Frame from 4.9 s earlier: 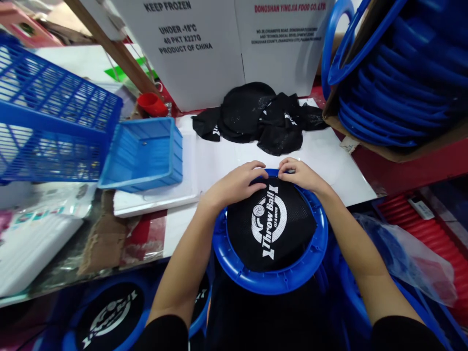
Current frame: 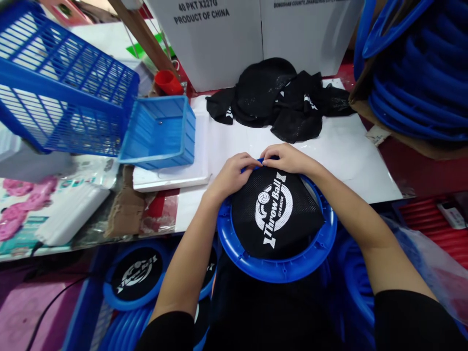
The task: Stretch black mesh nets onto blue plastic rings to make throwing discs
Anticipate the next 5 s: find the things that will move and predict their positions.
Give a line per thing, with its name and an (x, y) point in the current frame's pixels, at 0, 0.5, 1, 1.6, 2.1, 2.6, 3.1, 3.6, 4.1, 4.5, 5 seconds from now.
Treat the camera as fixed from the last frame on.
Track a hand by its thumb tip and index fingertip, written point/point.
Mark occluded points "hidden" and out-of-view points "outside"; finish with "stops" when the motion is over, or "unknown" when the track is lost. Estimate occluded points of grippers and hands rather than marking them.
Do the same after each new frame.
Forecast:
blue plastic ring with black Throw Ball mesh net: (276, 217) (277, 211) (285, 197) (280, 211) stops
left hand: (253, 166)/(262, 169) (251, 170)/(247, 174) (260, 182)/(253, 178) (254, 172)/(254, 173) (246, 166)/(245, 167) (248, 167)/(248, 166) (254, 165)/(254, 164) (259, 162)/(256, 165) (254, 161)/(253, 149) (252, 163)/(252, 153) (266, 158)/(262, 161)
right hand: (263, 163)/(262, 167) (280, 151)/(282, 155) (281, 169)/(275, 160) (285, 167)/(285, 169) (281, 156)/(280, 158) (282, 156)/(285, 160) (282, 155)/(281, 157) (276, 154)/(275, 157) (271, 154)/(272, 158) (271, 155)/(272, 158) (263, 159)/(264, 160)

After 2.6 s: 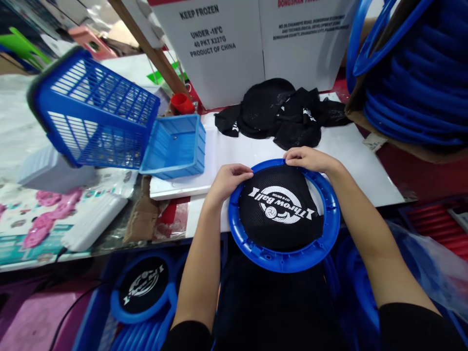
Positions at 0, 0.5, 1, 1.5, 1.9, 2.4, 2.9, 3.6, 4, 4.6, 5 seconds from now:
blue plastic ring with black Throw Ball mesh net: (284, 214) (284, 217) (282, 215) (282, 215) (281, 215) (282, 216) (281, 215) (284, 201) (281, 201) (286, 212) (284, 201)
left hand: (253, 175)/(253, 174) (258, 172)/(259, 172) (263, 170)/(260, 173) (259, 169)/(257, 158) (257, 171)/(256, 162) (270, 166)/(266, 169) (266, 166)/(267, 169) (242, 198)/(239, 198) (270, 175)/(270, 169) (264, 183)/(258, 182) (259, 169)/(257, 171)
right hand: (285, 163)/(288, 167) (284, 163)/(284, 165) (279, 162)/(278, 165) (274, 163)/(275, 165) (274, 164)/(275, 166) (267, 167)/(267, 168) (268, 165)/(267, 167) (289, 163)/(290, 164) (290, 181)/(293, 174) (289, 178)/(292, 174) (290, 167)/(294, 164)

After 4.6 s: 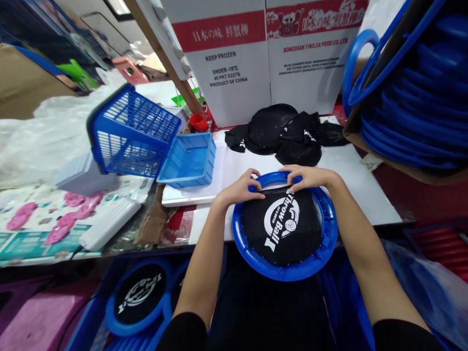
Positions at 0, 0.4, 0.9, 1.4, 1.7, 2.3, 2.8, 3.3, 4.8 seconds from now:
blue plastic ring with black Throw Ball mesh net: (284, 224) (283, 214) stops
left hand: (264, 196)/(259, 194) (261, 182)/(259, 183) (257, 178)/(257, 180) (255, 180)/(257, 179) (254, 182)/(256, 177) (254, 182)/(257, 178) (254, 182)/(257, 178) (264, 184)/(265, 183) (260, 174)/(261, 170)
right hand: (288, 192)/(291, 188) (290, 181)/(294, 179) (290, 171)/(293, 173) (289, 171)/(293, 173) (289, 171)/(289, 172) (287, 170)/(287, 171) (287, 171)/(287, 172) (285, 173)/(282, 173) (282, 168)/(279, 170)

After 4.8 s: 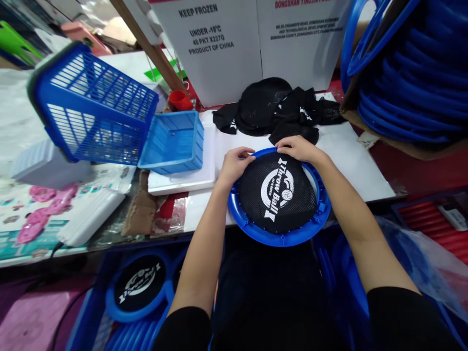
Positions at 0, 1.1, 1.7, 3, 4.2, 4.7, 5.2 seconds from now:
left hand: (254, 157)/(255, 152) (258, 154)/(261, 158) (258, 154)/(262, 158) (255, 157)/(255, 160) (260, 164)/(259, 164) stops
right hand: (277, 150)/(274, 153) (266, 151)/(268, 157) (266, 151)/(266, 155) (282, 160)/(283, 158) (288, 171)/(292, 168) (287, 159)/(291, 158) (286, 158)/(292, 157)

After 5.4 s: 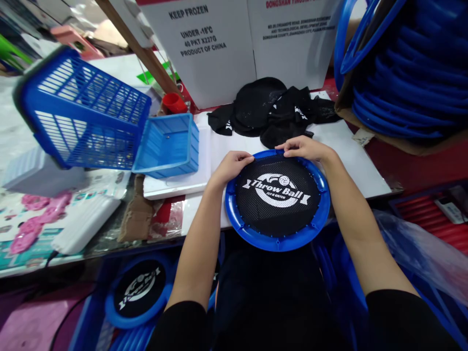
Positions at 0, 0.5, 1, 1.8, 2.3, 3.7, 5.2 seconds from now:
blue plastic ring with black Throw Ball mesh net: (277, 198) (277, 198) (277, 199) (279, 200) (277, 201) (278, 200) (277, 208)
left hand: (254, 158)/(255, 163) (255, 158)/(256, 160) (256, 158)/(256, 161) (266, 171)/(266, 166) (261, 156)/(261, 159) (265, 154)/(267, 157) (260, 163)/(262, 167)
right hand: (282, 157)/(288, 156) (282, 158)/(285, 155) (283, 158)/(285, 159) (278, 174)/(271, 166) (276, 157)/(275, 158) (268, 156)/(268, 159) (272, 157)/(270, 160)

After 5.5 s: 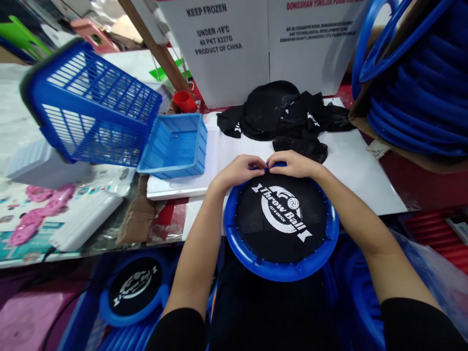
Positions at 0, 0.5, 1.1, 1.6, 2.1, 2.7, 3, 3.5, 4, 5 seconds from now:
right hand: (270, 171)/(267, 173) (269, 171)/(269, 173) (269, 171)/(270, 173) (269, 171)/(268, 173) (269, 171)/(269, 173) (270, 171)/(269, 172) (270, 171)/(269, 173) (270, 171)/(269, 172) (275, 172)/(271, 172) (324, 124)/(320, 122)

